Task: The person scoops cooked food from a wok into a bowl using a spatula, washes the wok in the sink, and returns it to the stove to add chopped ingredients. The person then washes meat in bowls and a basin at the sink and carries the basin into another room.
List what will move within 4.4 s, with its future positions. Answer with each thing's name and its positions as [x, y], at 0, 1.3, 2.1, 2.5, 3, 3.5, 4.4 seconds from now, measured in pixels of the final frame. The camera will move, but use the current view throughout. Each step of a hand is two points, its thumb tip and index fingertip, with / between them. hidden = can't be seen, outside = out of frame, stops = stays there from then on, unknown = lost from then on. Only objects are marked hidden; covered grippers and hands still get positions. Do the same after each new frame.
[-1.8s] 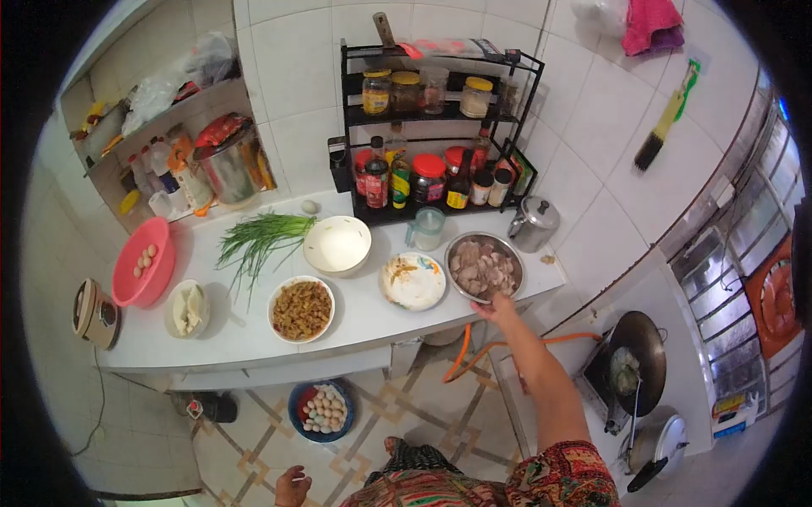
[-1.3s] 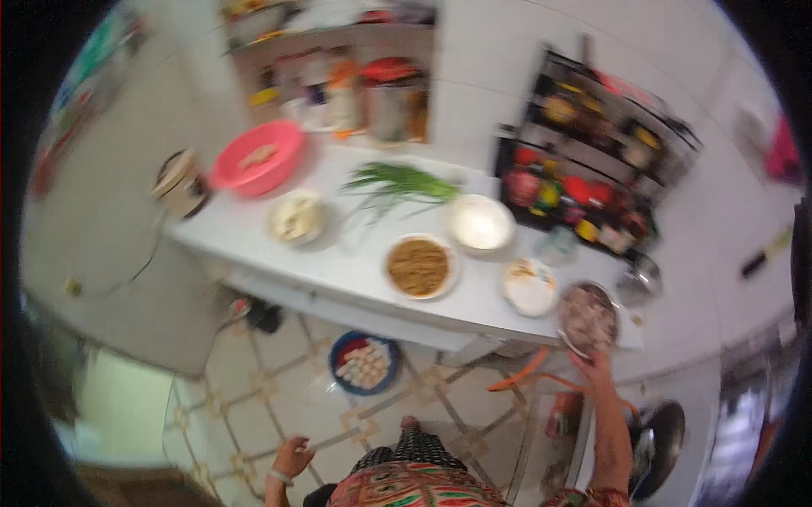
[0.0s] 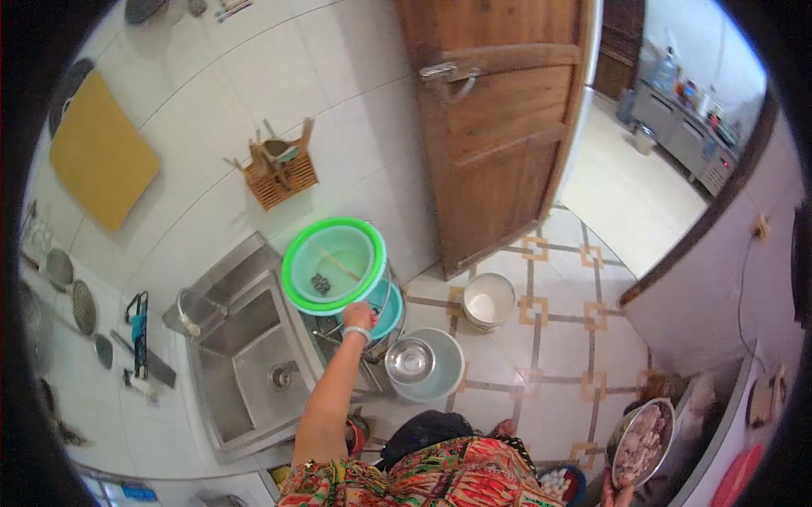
large stainless steel bowl: [641, 444] [581, 236] [551, 258] [550, 245] [546, 225] [580, 210] [541, 268]
turquoise plastic basin: [382, 308] [382, 308] [395, 298] [400, 293] [506, 245] [574, 236] [527, 293]
raw meat pieces: [639, 445] [581, 238] [552, 259] [550, 245] [546, 226] [576, 232] [510, 319]
left hand: [364, 304]/[365, 307] [374, 337]/[380, 339] [382, 328]/[386, 327] [416, 317]/[418, 317] [497, 286]/[492, 282] [554, 282]/[544, 274] [515, 351]/[502, 337]
right hand: [625, 476]/[623, 470] [596, 256]/[591, 260] [566, 274]/[561, 283] [560, 259]/[561, 258] [568, 242]/[569, 239] [606, 230]/[599, 203] [578, 268]/[571, 262]

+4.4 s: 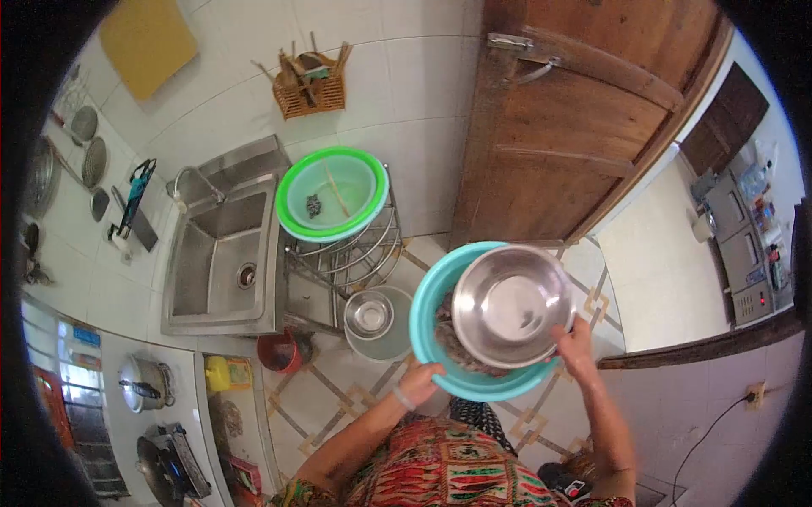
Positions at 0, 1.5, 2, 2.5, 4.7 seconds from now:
large stainless steel bowl: [513, 307] [294, 434] [299, 420] [281, 408] [223, 336]
turquoise plastic basin: [485, 323] [293, 419] [295, 408] [276, 406] [218, 336]
small stainless steel bowl: [368, 314] [390, 309] [392, 326] [375, 297] [392, 320]
raw meat pieces: [452, 340] [331, 418] [336, 411] [328, 413] [264, 354]
left hand: [444, 371]/[443, 349] [331, 469]/[332, 466] [335, 456]/[329, 451] [320, 461]/[311, 453] [250, 396]/[246, 387]
right hand: [555, 328]/[553, 315] [395, 309]/[399, 304] [395, 333]/[400, 330] [377, 309]/[379, 304] [358, 316]/[366, 322]

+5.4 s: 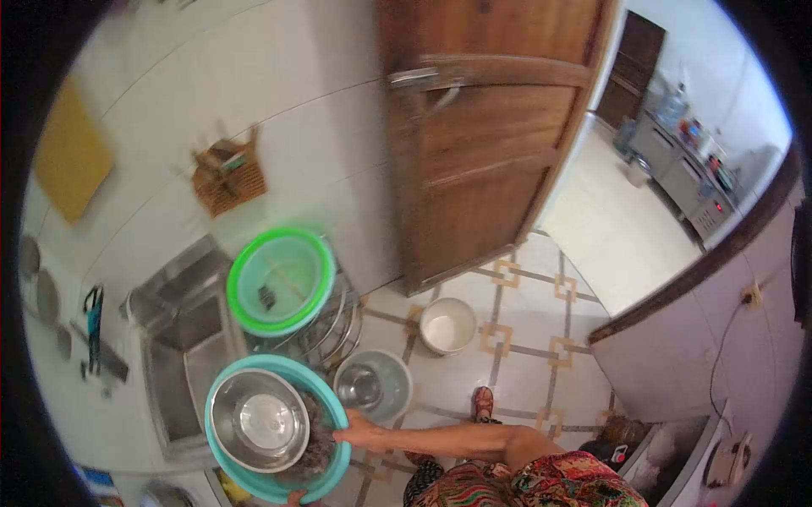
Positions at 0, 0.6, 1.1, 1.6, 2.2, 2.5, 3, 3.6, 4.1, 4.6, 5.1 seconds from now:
large stainless steel bowl: [259, 421] [645, 194] [685, 150] [709, 161] [739, 194] [755, 219] [778, 275] [791, 333] hidden hidden hidden
turquoise plastic basin: [278, 430] [647, 206] [683, 156] [706, 163] [737, 194] [752, 218] [776, 274] [790, 332] hidden hidden hidden
raw meat pieces: [316, 444] [594, 276] [647, 217] [677, 204] [707, 216] [725, 239] [751, 290] [768, 342] [769, 388] hidden hidden
left hand: [301, 490]/[304, 488] [554, 293]/[547, 282] [632, 204]/[630, 203] [667, 192]/[667, 195] [703, 206]/[703, 211] [723, 229]/[723, 235] [751, 281]/[750, 286] [768, 336]/[767, 340] [771, 380]/[769, 385] unknown
right hand: [336, 436]/[329, 425] [607, 285]/[605, 276] [663, 230]/[663, 231] [688, 218]/[689, 221] [712, 230]/[714, 235] [728, 248]/[729, 254] [751, 299]/[752, 304] [767, 350]/[767, 354] [768, 394]/[766, 397] unknown

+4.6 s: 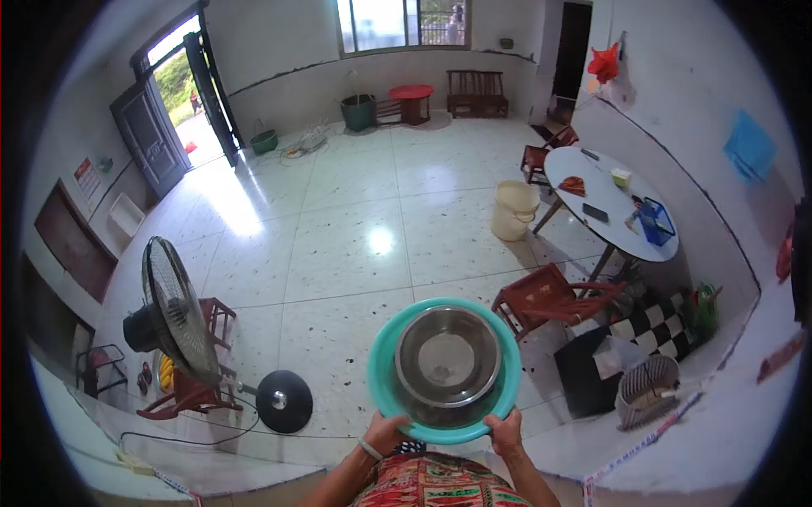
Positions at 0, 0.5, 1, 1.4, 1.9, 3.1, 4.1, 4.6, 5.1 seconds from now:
large stainless steel bowl: [447, 357] [434, 247] [449, 166] [462, 141] [483, 143] [565, 164] [575, 162] stops
turquoise plastic basin: [444, 371] [434, 266] [447, 183] [460, 155] [480, 154] [561, 174] [574, 169] stops
raw meat pieces: [439, 416] [430, 287] hidden hidden hidden [552, 168] hidden hidden hidden
left hand: [409, 420]/[410, 412] [404, 295]/[408, 288] [433, 195]/[430, 192] [447, 159]/[445, 160] [468, 151]/[469, 153] [544, 159]/[544, 163] [447, 178]/[439, 180] [439, 237]/[428, 250] [450, 309]/[448, 304]
right hand: [486, 419]/[490, 404] [469, 281]/[471, 273] [481, 184]/[482, 184] [487, 155]/[489, 157] [501, 154]/[501, 158] [567, 178]/[569, 181] [518, 115]/[518, 115] [457, 152]/[456, 158] [419, 207]/[421, 206]

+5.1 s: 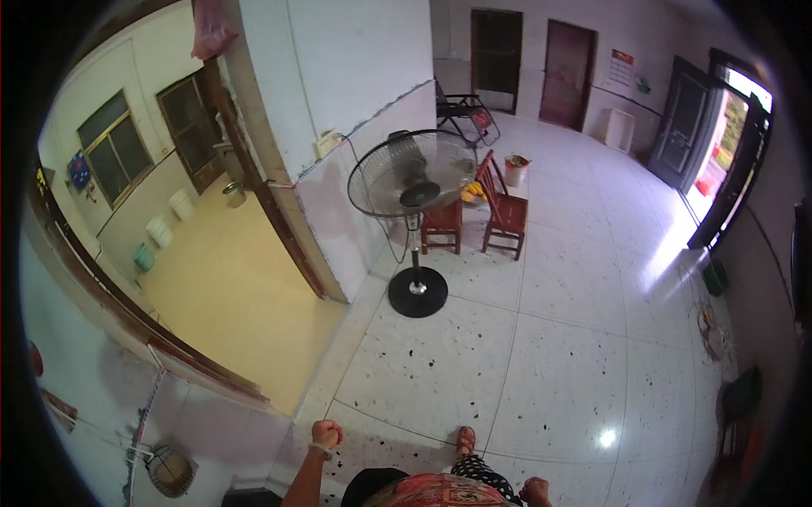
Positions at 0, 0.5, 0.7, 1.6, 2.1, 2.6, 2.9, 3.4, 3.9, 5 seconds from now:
left hand: [336, 433]/[341, 435] [349, 353]/[352, 350] [357, 336]/[357, 328] [354, 327]/[348, 324] [381, 229]/[381, 226] [371, 211]/[371, 208] [342, 221]/[343, 218] [290, 365]/[291, 366] [218, 289]/[228, 289] [168, 257]/[169, 259]
right hand: [526, 481]/[527, 484] [499, 365]/[502, 368] [468, 328]/[470, 333] [438, 291]/[438, 291] [383, 298]/[383, 300] [381, 293]/[383, 295] [386, 296]/[389, 297] [375, 292]/[378, 295] [340, 294]/[343, 295] [235, 239]/[236, 241]

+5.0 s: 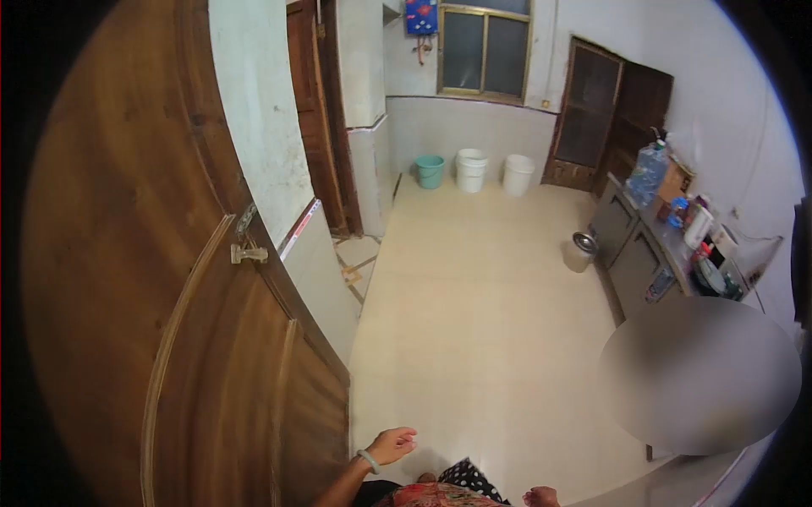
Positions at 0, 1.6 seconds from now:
left hand: [415, 447]/[415, 435] [329, 144]/[332, 146]
right hand: [531, 483]/[528, 487] [406, 203]/[407, 205]

